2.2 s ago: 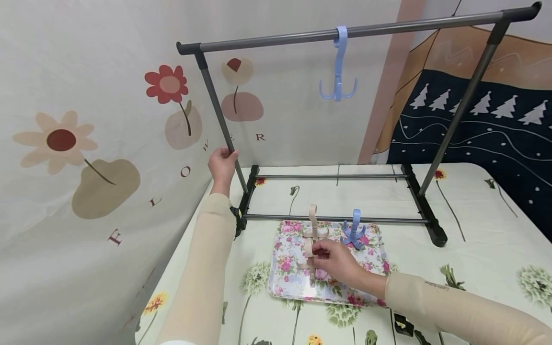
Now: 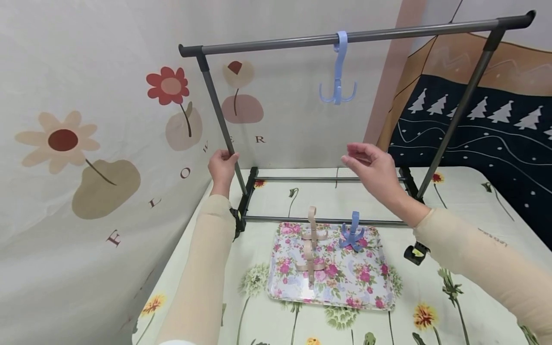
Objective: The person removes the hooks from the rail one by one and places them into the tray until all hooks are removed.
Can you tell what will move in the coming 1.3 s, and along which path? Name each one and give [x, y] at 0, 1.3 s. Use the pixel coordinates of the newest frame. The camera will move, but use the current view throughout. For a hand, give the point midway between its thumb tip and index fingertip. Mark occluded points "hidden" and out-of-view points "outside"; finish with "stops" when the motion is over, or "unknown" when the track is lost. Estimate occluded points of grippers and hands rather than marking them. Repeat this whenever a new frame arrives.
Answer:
right hand: [339, 153] [342, 64]

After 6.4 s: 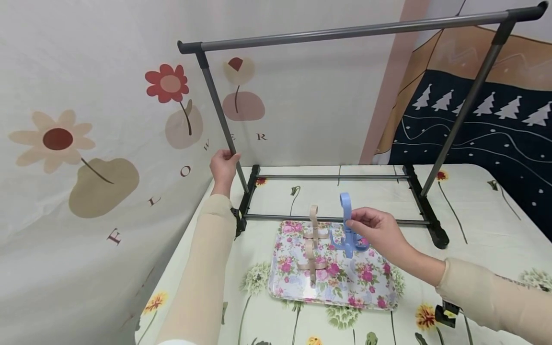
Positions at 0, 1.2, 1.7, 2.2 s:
light blue plastic multi-prong hook: [348, 228] [349, 257] [348, 262] [352, 265]
right hand: [341, 223] [343, 256] [341, 259] [343, 262]

